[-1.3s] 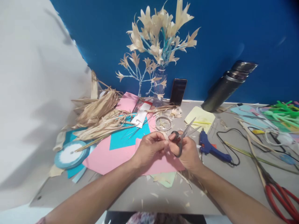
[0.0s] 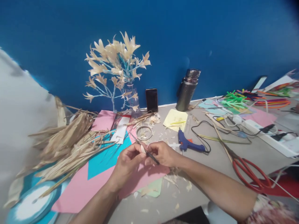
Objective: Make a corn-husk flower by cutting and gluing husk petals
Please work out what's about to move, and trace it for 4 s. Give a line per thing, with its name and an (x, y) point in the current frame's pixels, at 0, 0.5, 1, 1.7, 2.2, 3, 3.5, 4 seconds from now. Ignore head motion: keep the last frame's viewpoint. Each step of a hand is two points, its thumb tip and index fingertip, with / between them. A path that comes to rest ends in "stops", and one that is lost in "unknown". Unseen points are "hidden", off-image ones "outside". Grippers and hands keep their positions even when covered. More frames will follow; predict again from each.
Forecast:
small black-handled scissors: (147, 152) (146, 147) (147, 158) (146, 164) stops
small corn-husk petal: (143, 149) (139, 144) (138, 147) (146, 147) (148, 153) (155, 116) hidden hidden
left hand: (147, 154)/(143, 156) (141, 146)/(138, 151) (138, 145)/(135, 147) (149, 153)/(146, 156) (149, 153)/(146, 157) (141, 159)/(142, 159) (137, 150)/(139, 154) (138, 142)/(137, 152)
right hand: (143, 167)/(149, 159) (146, 156)/(150, 156) (151, 163)/(149, 157) (146, 155)/(148, 142) (154, 143)/(150, 141) (158, 116)/(156, 115) (165, 125)/(167, 130) (180, 98)/(194, 90)

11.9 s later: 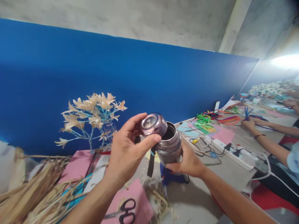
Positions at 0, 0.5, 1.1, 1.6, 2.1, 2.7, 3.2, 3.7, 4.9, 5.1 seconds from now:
small black-handled scissors: (121, 212) (121, 212) (121, 212) (121, 212) (121, 212) (121, 212) (121, 212) hidden outside outside
dark metal thermos: (169, 148) (167, 166) (171, 133) (166, 121) stops
shiny thermos lid: (153, 125) (165, 139) (171, 104) (168, 105) (167, 108) stops
left hand: (162, 136)/(149, 116) (165, 154)/(166, 124) (162, 116)/(159, 96) (114, 196)/(114, 202) (89, 223)/outside (125, 199)/(129, 206) (131, 201)/(130, 220) (131, 202)/(130, 223) (100, 197)/(100, 196) (99, 198)/(99, 198)
right hand: (166, 166)/(167, 136) (170, 178)/(160, 147) (170, 140)/(168, 125) (162, 123)/(169, 117) (160, 125)/(167, 119) (137, 185)/(138, 192) (137, 200)/(140, 209) (134, 210)/(136, 214) (134, 218)/(131, 217) (134, 217)/(131, 217)

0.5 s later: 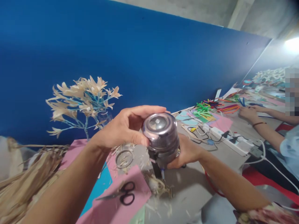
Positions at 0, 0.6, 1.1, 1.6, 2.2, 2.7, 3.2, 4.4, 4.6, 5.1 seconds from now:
small black-handled scissors: (120, 194) (120, 194) (120, 194) (120, 194) (120, 194) (120, 194) hidden (117, 208) (118, 208) (121, 205)
dark metal thermos: (164, 154) (168, 122) (164, 111) (163, 112) stops
shiny thermos lid: (160, 128) (169, 90) (166, 93) (165, 96) stops
left hand: (160, 144)/(163, 112) (159, 103)/(155, 80) (112, 183)/(112, 188) (89, 206)/outside (123, 185)/(128, 190) (129, 186)/(129, 201) (129, 187)/(129, 204) (100, 183)/(101, 182) (99, 183)/(99, 183) (90, 197)/(94, 197)
right hand: (167, 166)/(158, 136) (168, 129)/(166, 114) (160, 112)/(167, 106) (158, 115)/(165, 108) (135, 172)/(136, 178) (135, 185)/(139, 192) (133, 193)/(135, 196) (133, 199)/(130, 199) stops

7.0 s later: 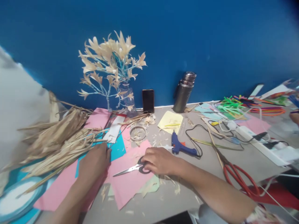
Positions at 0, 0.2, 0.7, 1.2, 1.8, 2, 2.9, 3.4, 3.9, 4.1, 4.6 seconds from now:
small black-handled scissors: (137, 167) (138, 168) (137, 169) (136, 168) (144, 145) (142, 146) (137, 168) (137, 168) (137, 168) (139, 166) (139, 166)
long greenish corn husk: (49, 177) (49, 177) (49, 177) (49, 177) (49, 177) (49, 177) (49, 177) (65, 162) (112, 153) (138, 148) (146, 160)
left hand: (108, 149)/(108, 153) (108, 150)/(108, 152) (108, 150)/(107, 151) (107, 151)/(108, 152) (110, 151)/(109, 150) (110, 151)/(109, 150) (100, 153)/(100, 154) (53, 172)/(57, 177) unknown
right hand: (145, 167)/(143, 164) (146, 169)/(143, 165) (146, 167)/(144, 166) (146, 168)/(143, 166) (150, 149)/(148, 147) (150, 149)/(148, 147) (147, 165)/(144, 164) (148, 165)/(145, 165) (144, 163)/(143, 165) (144, 160)/(145, 154) (146, 155)/(149, 155)

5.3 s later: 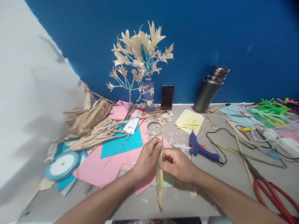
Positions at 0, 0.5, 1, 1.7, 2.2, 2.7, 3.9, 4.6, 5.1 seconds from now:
long greenish corn husk: (160, 171) (155, 175) (158, 176) (165, 157) (165, 154) (192, 168) hidden hidden hidden
narrow corn-husk strip: hidden hidden hidden hidden hidden (150, 139) (158, 154) (163, 145) (164, 145)
left hand: (163, 142)/(160, 151) (156, 136)/(153, 147) unknown
right hand: (163, 165)/(167, 166) (158, 174)/(161, 174) (156, 169)/(162, 172) (166, 153)/(169, 157) (166, 152)/(168, 158) (189, 165)/(192, 168) (161, 151)/(161, 150) (161, 148)/(162, 147) (163, 146)/(166, 151)

